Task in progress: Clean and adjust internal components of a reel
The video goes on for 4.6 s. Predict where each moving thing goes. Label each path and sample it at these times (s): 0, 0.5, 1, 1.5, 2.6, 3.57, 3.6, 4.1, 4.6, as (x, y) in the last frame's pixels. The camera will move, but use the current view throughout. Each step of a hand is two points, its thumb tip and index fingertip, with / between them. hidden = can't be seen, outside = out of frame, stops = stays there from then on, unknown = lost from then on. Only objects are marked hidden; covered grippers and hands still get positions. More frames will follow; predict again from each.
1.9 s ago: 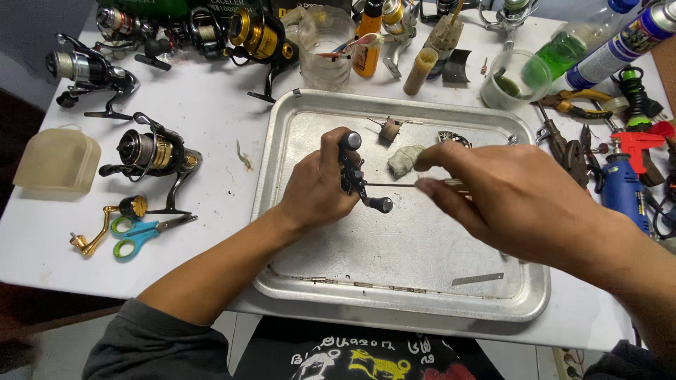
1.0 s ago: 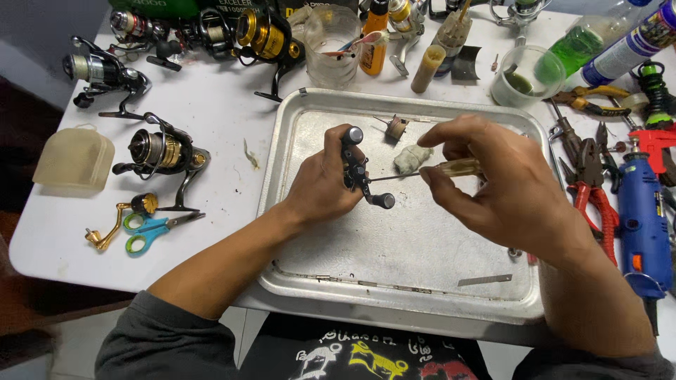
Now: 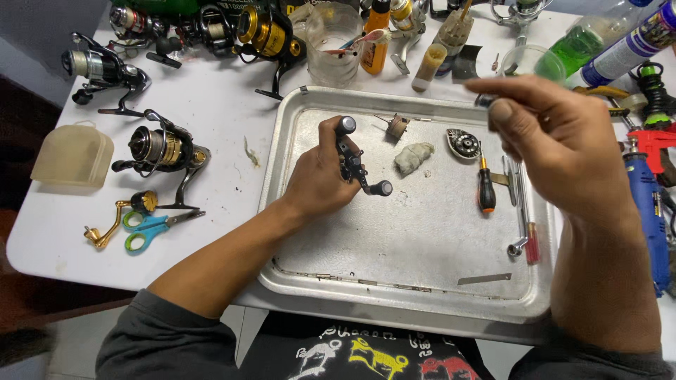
baitcasting reel with double-knob handle: (351, 164) (356, 170) (361, 174) (356, 170) (340, 186) (287, 141) (276, 136) (238, 132) (272, 140)
screwdriver with clear yellowish handle: (486, 100) (380, 163) (380, 177) (394, 158) (389, 147) (386, 137) (382, 136) (297, 108) (325, 85)
small teardrop-shaped nut retainer plate: hidden hidden hidden (376, 166) (357, 173) (301, 127) (290, 121) (247, 110) (289, 128)
left hand: (358, 175)/(347, 127) (357, 176)/(357, 135) (365, 177)/(362, 139) (355, 171)/(357, 132) (366, 195)/(360, 143) (315, 147)/(292, 95) (305, 138)/(281, 90) (242, 93)/(231, 74) (300, 147)/(280, 98)
right hand: (492, 109)/(471, 87) (367, 184)/(372, 180) (375, 184)/(374, 174) (388, 180)/(384, 171) (383, 166)/(383, 157) (375, 153)/(377, 152) (373, 152)/(376, 154) (292, 120)/(295, 116) (317, 94)/(310, 103)

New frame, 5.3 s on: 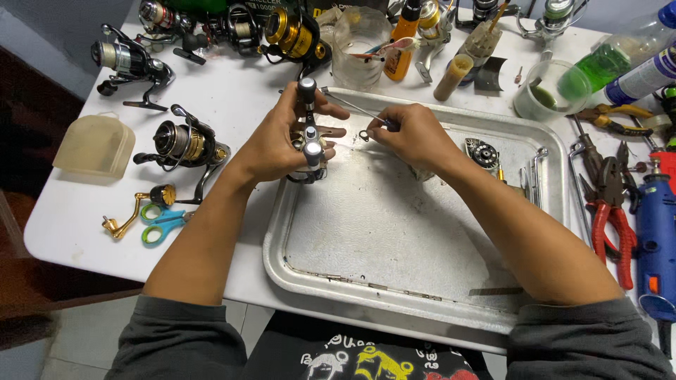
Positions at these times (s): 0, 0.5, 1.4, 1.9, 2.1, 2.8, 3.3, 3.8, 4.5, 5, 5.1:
baitcasting reel with double-knob handle: (307, 142) (283, 126) (286, 124) (313, 152) (352, 187) (372, 202) (371, 204) (387, 240) (382, 238) stops
screwdriver with clear yellowish handle: (379, 120) (390, 167) (391, 191) stops
left hand: (337, 152)/(325, 102) (307, 125)/(285, 79) (315, 130)/(290, 80) (342, 167)/(323, 112) (382, 206)/(377, 142) (395, 220)/(394, 169) (396, 221)/(394, 170) (405, 267)/(413, 217) (398, 267)/(410, 211) (393, 258)/(406, 205) (393, 258)/(406, 207)
right hand: (372, 134)/(372, 127) (391, 167)/(407, 163) (317, 113)/(321, 108) (357, 123)/(358, 122) (410, 154)/(412, 145) (454, 183)/(446, 173) (468, 194)/(460, 189) (465, 194)/(463, 184) (460, 199)/(461, 192) (461, 203)/(460, 197) (462, 203)/(462, 201)

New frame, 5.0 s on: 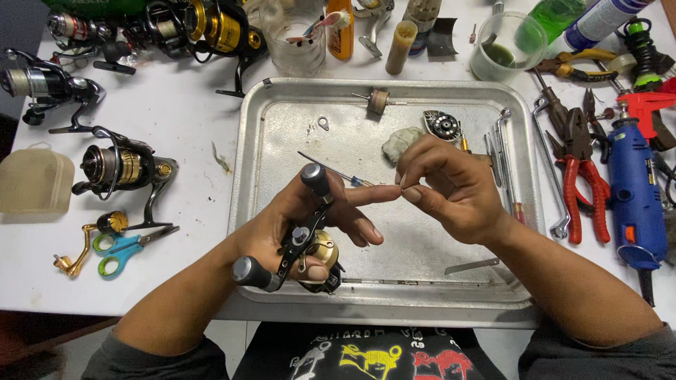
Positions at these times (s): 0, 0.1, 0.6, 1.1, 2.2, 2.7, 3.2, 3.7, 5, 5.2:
baitcasting reel with double-knob handle: (309, 248) (310, 248) (312, 247) (279, 193) (301, 155) (298, 168) (297, 168) (305, 171) (310, 174) (311, 177)
left hand: (333, 269)/(339, 209) (326, 272)/(339, 210) (332, 270)/(341, 208) (288, 218)/(288, 140) (330, 158)/(294, 108) (327, 173)/(294, 129) (326, 173)/(293, 129) (332, 174)/(302, 132) (336, 178)/(310, 136) (335, 178)/(311, 139)
right hand: (408, 192)/(407, 185) (409, 191)/(409, 189) (413, 189)/(409, 188) (396, 171)/(399, 179) (470, 217)/(459, 268) unknown

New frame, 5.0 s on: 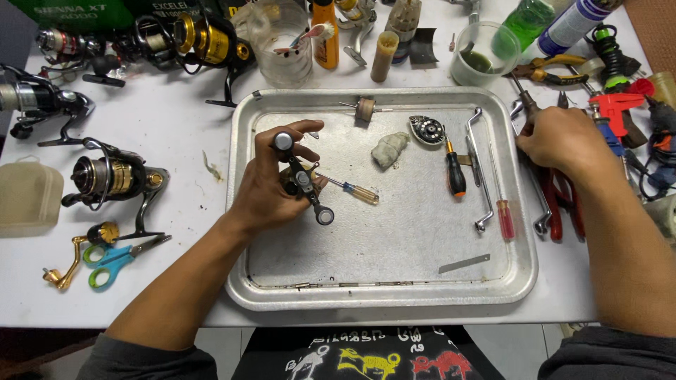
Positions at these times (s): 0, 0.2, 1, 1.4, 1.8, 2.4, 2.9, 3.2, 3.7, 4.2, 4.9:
baitcasting reel with double-knob handle: (299, 178) (300, 181) (304, 197) (304, 194) (307, 189) (305, 189) (305, 189) (304, 190) (303, 191) (305, 199) (300, 188)
silver offset ring wrench: (533, 169) (529, 170) (359, 211) (379, 196) (554, 157) (507, 158) stops
silver offset ring wrench: (480, 170) (480, 170) (480, 170) (480, 170) (480, 170) (477, 172) (488, 156) (479, 168) (354, 215) (343, 211) (339, 207)
left hand: (324, 181)/(298, 142) (323, 182)/(299, 145) (322, 188)/(304, 159) (325, 188)/(304, 157) (328, 189)/(307, 154) (327, 189)/(305, 153) (326, 189)/(304, 153) (326, 190)/(305, 154) (326, 189)/(305, 154) (324, 191)/(306, 163) (317, 181)/(295, 156)
right hand: (522, 138)/(531, 143) (522, 141)/(531, 142) (361, 210)/(364, 213) (397, 190)/(390, 195) (540, 127)/(555, 127) (473, 157)/(497, 163) (496, 154)/(514, 164) (486, 163)/(501, 172) (414, 203)/(415, 209) (388, 208)/(398, 209) (374, 191)/(387, 208)

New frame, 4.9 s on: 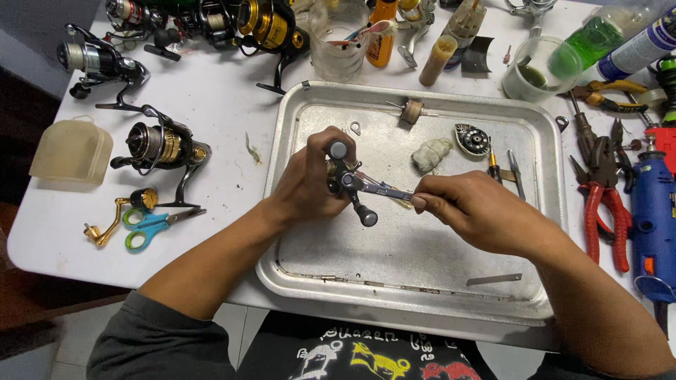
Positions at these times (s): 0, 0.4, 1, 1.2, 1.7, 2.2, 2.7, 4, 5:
baitcasting reel with double-knob handle: (342, 178) (338, 171) (354, 220) (353, 206) (338, 179) (338, 171) (338, 168) (347, 181) (401, 180)
silver offset ring wrench: (417, 198) (405, 199) (429, 207) (427, 198) (414, 207) (436, 208) (547, 187) (580, 195) (581, 195)
left hand: (359, 175)/(344, 147) (354, 166)/(337, 141) (352, 226)/(387, 191) (352, 203)/(364, 169) (358, 172)/(339, 141) (360, 171)/(338, 133) (361, 173)/(337, 131) (364, 179)/(352, 144) (385, 175)/(412, 138)
right hand: (416, 192)/(426, 211) (407, 195)/(421, 216) (429, 212)/(432, 206) (424, 200)/(428, 200) (411, 204)/(412, 225) (434, 213)/(424, 228) (537, 182)/(552, 188) (574, 185)/(583, 191) (397, 178)/(412, 185)

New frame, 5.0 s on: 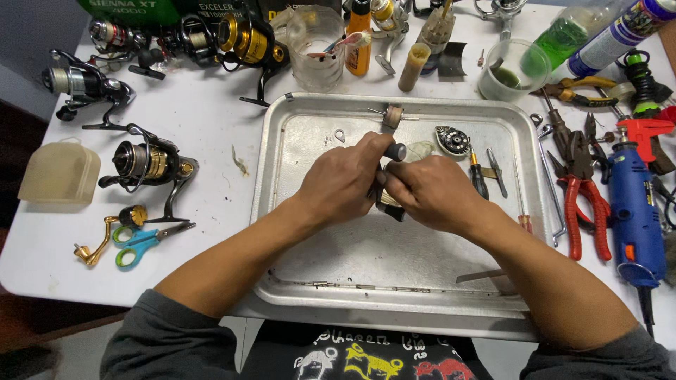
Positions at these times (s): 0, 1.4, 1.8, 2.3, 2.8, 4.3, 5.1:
baitcasting reel with double-knob handle: (384, 182) (372, 183) (374, 185) (373, 183) (372, 178) (380, 260) (370, 260)
left hand: (369, 178)/(391, 141) (361, 183)/(385, 148) (365, 180)/(384, 150) (369, 177)/(385, 150) (366, 179)/(383, 148) (395, 238)/(403, 249) (388, 243)/(393, 245)
right hand: (381, 180)/(397, 186) (363, 201)/(383, 190) (372, 188)/(383, 188) (371, 190)/(383, 188) (371, 190)/(384, 183) (348, 163)/(349, 152) (308, 124)/(310, 128)

